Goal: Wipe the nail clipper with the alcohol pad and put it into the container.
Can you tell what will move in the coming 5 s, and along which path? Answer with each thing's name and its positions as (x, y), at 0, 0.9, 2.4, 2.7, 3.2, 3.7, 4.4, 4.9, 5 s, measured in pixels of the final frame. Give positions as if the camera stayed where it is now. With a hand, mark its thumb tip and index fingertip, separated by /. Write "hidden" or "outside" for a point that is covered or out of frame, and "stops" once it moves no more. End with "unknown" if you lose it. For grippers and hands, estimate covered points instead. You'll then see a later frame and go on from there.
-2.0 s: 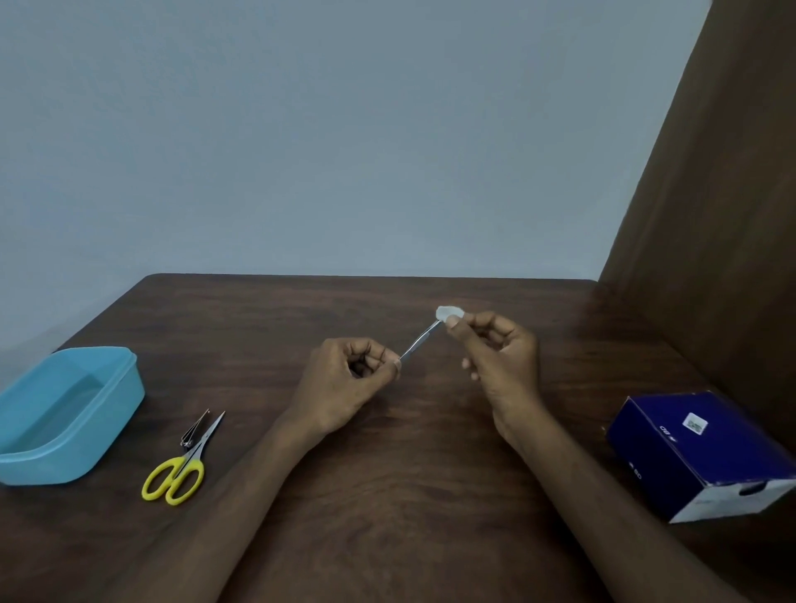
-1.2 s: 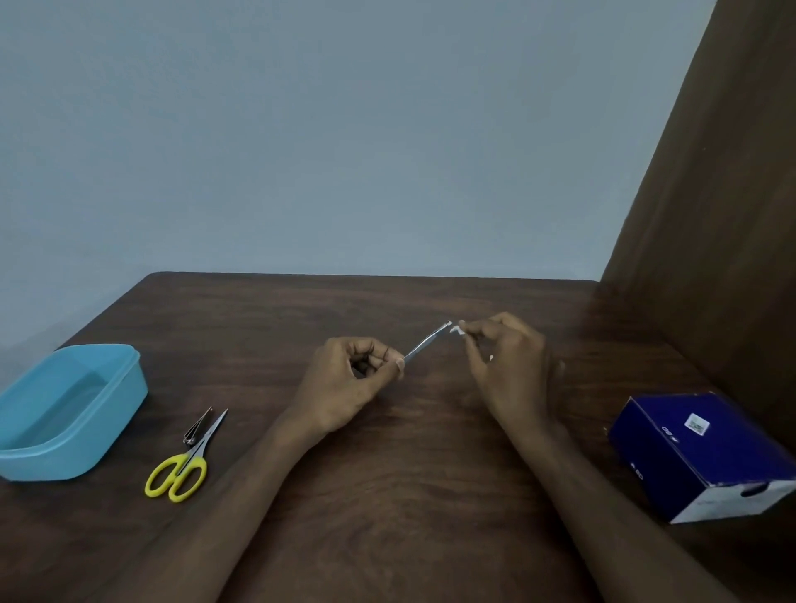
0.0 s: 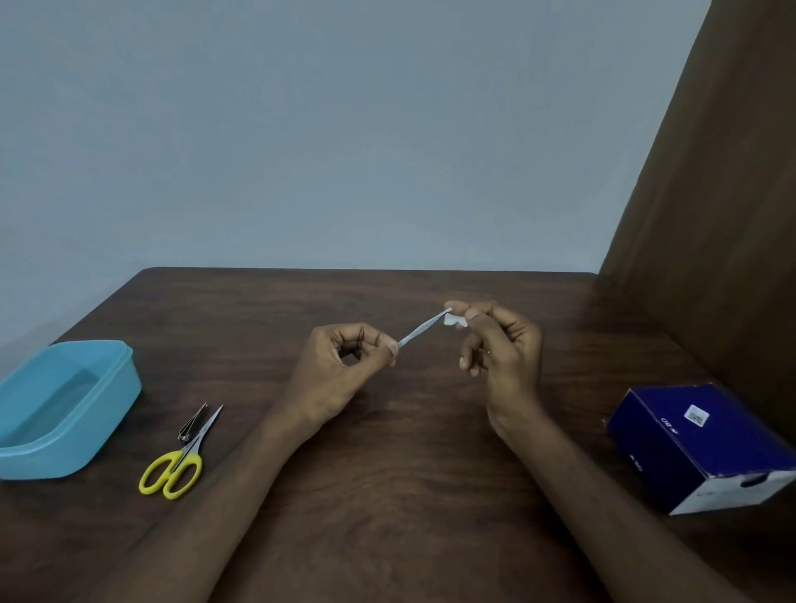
metal tweezers: (422, 328) (423, 327) (420, 329) (412, 313) (414, 327) (388, 334) (359, 319) (325, 383) hidden
white alcohol pad: (455, 321) (451, 311) (462, 307) (407, 337) (417, 343) (410, 353) (399, 355) (368, 387) (360, 399)
left hand: (392, 345)/(393, 359) (392, 343)/(392, 357) (393, 344)/(394, 358) (391, 337)/(391, 345) (392, 341)/(392, 334) (380, 325)/(379, 338) (352, 316)/(356, 327) (318, 376)/(314, 379) (267, 380)/(265, 384)
right hand: (466, 312)/(454, 314) (454, 315)/(453, 302) (467, 307)/(482, 311) (408, 340)/(411, 334) (410, 338)/(422, 346) (407, 352)/(406, 346) (405, 345)/(385, 353) (373, 369)/(366, 383) (365, 380)/(361, 397)

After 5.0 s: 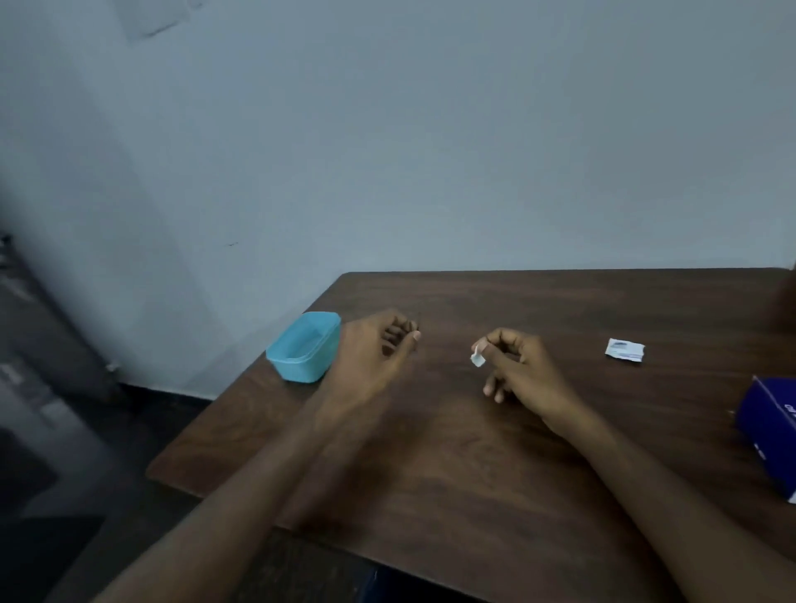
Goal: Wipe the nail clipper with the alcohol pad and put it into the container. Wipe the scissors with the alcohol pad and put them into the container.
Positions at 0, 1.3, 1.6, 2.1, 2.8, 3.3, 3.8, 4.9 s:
white alcohol pad: (478, 358) (466, 377) (475, 371) (481, 368) (528, 341) (545, 325) (550, 328) (532, 312)
metal nail clipper: (371, 366) (371, 366) (371, 366) (376, 363) (485, 323) (512, 313) (530, 325) (524, 330)
left hand: (414, 334)/(413, 336) (322, 324)/(302, 321) (359, 327)/(354, 328) (358, 352)/(355, 357) (483, 325)/(485, 327) (518, 316)/(515, 322) (527, 320)/(529, 324) (513, 318)/(517, 323)
right hand: (481, 345)/(478, 357) (467, 363)/(464, 371) (475, 360)/(473, 363) (483, 358)/(482, 361) (527, 342)/(523, 336) (543, 324)/(543, 320) (543, 331)/(542, 329) (529, 314)/(531, 317)

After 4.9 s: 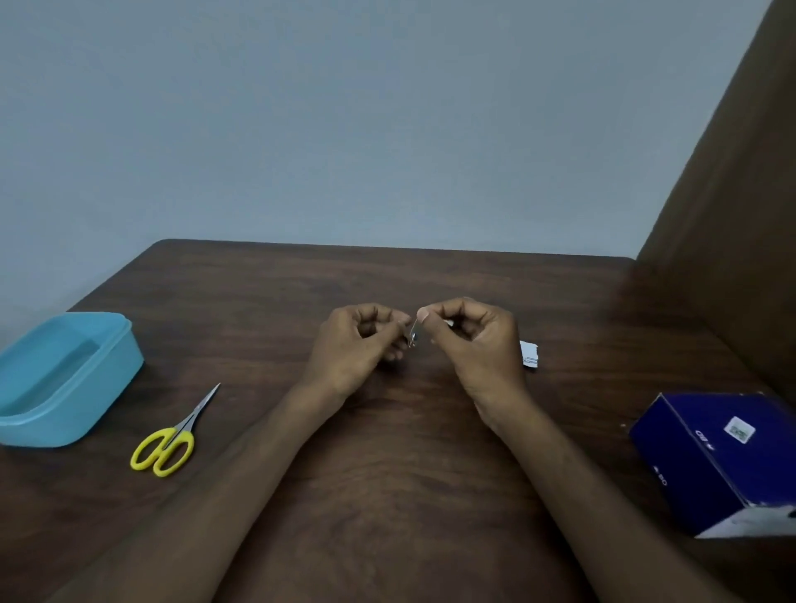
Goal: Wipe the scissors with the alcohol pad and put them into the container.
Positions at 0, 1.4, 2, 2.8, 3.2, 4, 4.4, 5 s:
white alcohol pad: (425, 313) (448, 303) (448, 298) (449, 299) (456, 297) (438, 305) (431, 300) (432, 300)
metal nail clipper: (413, 332) (438, 321) (435, 316) (431, 311) (435, 312) (418, 309) stops
left hand: (400, 319)/(405, 325) (426, 327)/(441, 319) (422, 321)/(436, 314) (417, 315)/(432, 312) (421, 319)/(434, 314) (414, 315)/(414, 298) stops
right hand: (421, 315)/(425, 321) (447, 301)/(457, 291) (445, 297)/(437, 301) (447, 298)/(437, 298) (454, 292)/(442, 306) (437, 313)/(437, 311) (434, 305)/(433, 308) (449, 299)/(439, 299)

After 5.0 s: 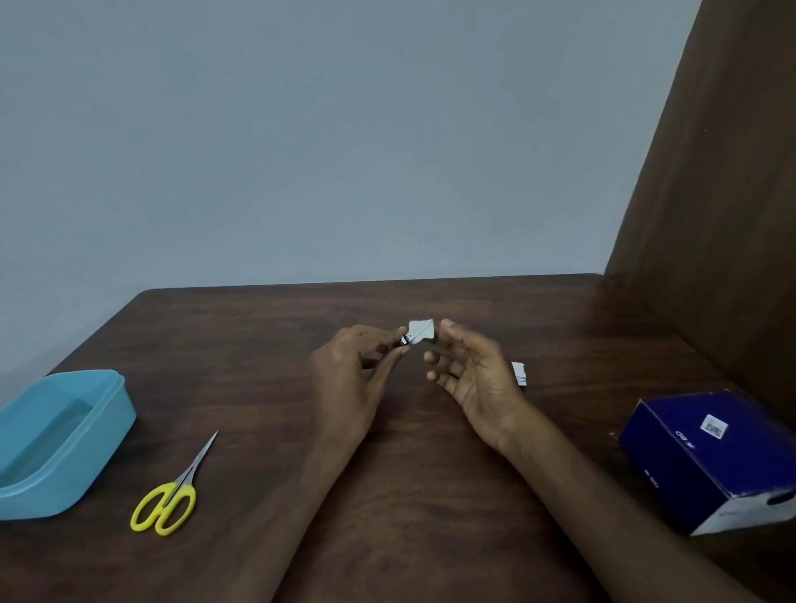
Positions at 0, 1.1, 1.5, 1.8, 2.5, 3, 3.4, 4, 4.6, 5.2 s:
white alcohol pad: (422, 329) (419, 330) (427, 326) (421, 329) (403, 353) (400, 350) (409, 343) (409, 343) (428, 331) (424, 322)
metal nail clipper: (408, 339) (407, 338) (410, 338) (398, 337) (392, 337) (391, 335) (398, 341) (401, 344) (419, 351) (416, 342)
left hand: (401, 347)/(401, 329) (402, 346)/(399, 327) (403, 347)/(402, 329) (401, 345)/(396, 318) (387, 333)/(391, 335) (385, 332)/(390, 336) (391, 332)/(388, 321) (398, 344)/(399, 326) (416, 360)/(414, 350) (415, 357)/(412, 351)
right hand: (437, 327)/(428, 328) (437, 324)/(423, 328) (435, 325)/(426, 328) (430, 328)/(429, 333) (404, 365)/(405, 352) (402, 365)/(401, 342) (423, 348)/(412, 337) (416, 354)/(411, 345) (434, 333)/(436, 330) (434, 332)/(431, 326)

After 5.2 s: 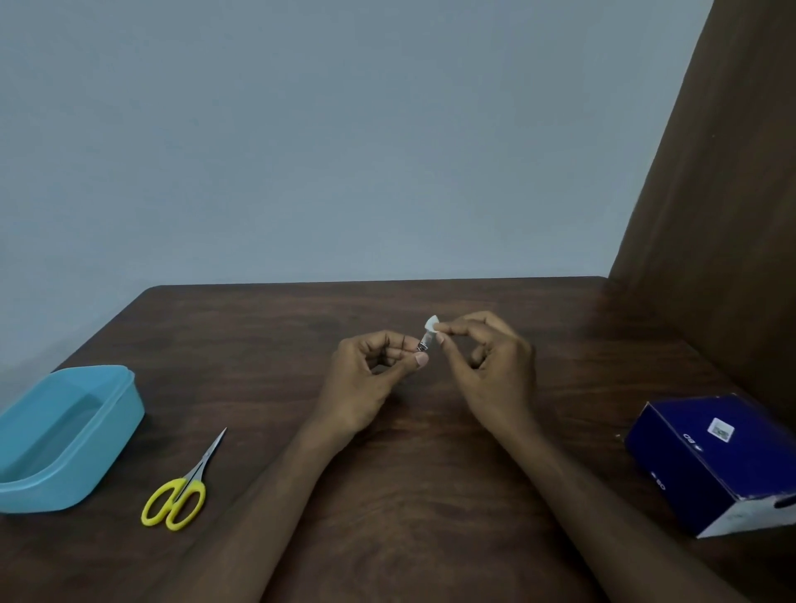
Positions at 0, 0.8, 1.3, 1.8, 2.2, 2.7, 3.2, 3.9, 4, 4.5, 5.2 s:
white alcohol pad: (432, 323) (439, 327) (442, 331) (451, 319) (419, 336) (422, 338) (420, 338) (438, 325) (449, 320) (433, 357) (427, 341)
metal nail clipper: (424, 343) (428, 345) (427, 341) (425, 341) (413, 340) (414, 341) (414, 342) (418, 337) (421, 348) (430, 364) (420, 347)
left hand: (423, 358)/(420, 352) (423, 360)/(422, 357) (423, 356)/(421, 355) (411, 348)/(414, 341) (407, 345)/(412, 343) (409, 348)/(414, 345) (409, 347)/(417, 347) (409, 346)/(412, 341) (412, 352)/(414, 345) (418, 365)/(401, 353) (412, 352)/(416, 336)
right hand: (442, 333)/(439, 327) (450, 334)/(448, 333) (451, 328)/(449, 334) (451, 326)/(462, 320) (429, 341)/(427, 334) (434, 345)/(434, 343) (433, 345)/(433, 344) (451, 327)/(448, 325) (461, 324)/(459, 325) (456, 357)/(432, 349) (441, 344)/(432, 340)

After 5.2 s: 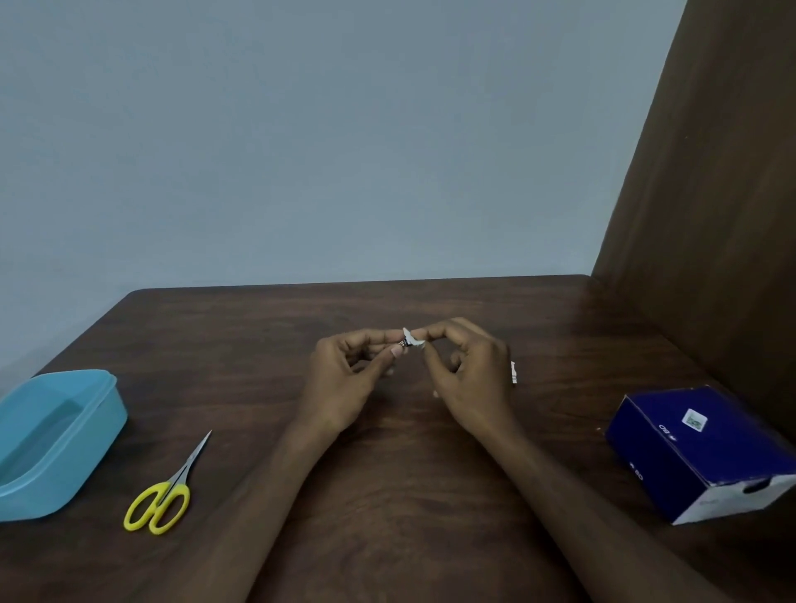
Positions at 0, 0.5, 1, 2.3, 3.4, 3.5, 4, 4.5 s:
white alcohol pad: (412, 338) (418, 340) (413, 337) (395, 368) (409, 357) (402, 355) (399, 353) (409, 348)
metal nail clipper: (405, 344) (401, 333) (385, 340) (396, 351) (391, 347) (390, 347) (388, 344) (375, 332)
left hand: (397, 350)/(401, 334) (389, 340)/(388, 329) (381, 339)/(389, 336) (389, 343)/(389, 358) (388, 337)/(396, 346) (386, 338)/(394, 347) (386, 337)/(392, 341) (369, 323)/(375, 323)
right hand: (426, 342)/(416, 338) (416, 344)/(425, 354) (413, 333)/(416, 343) (391, 381)/(406, 373) (411, 358)/(417, 359) (406, 359)/(399, 348) (408, 358)/(402, 350) (414, 346)/(426, 356)

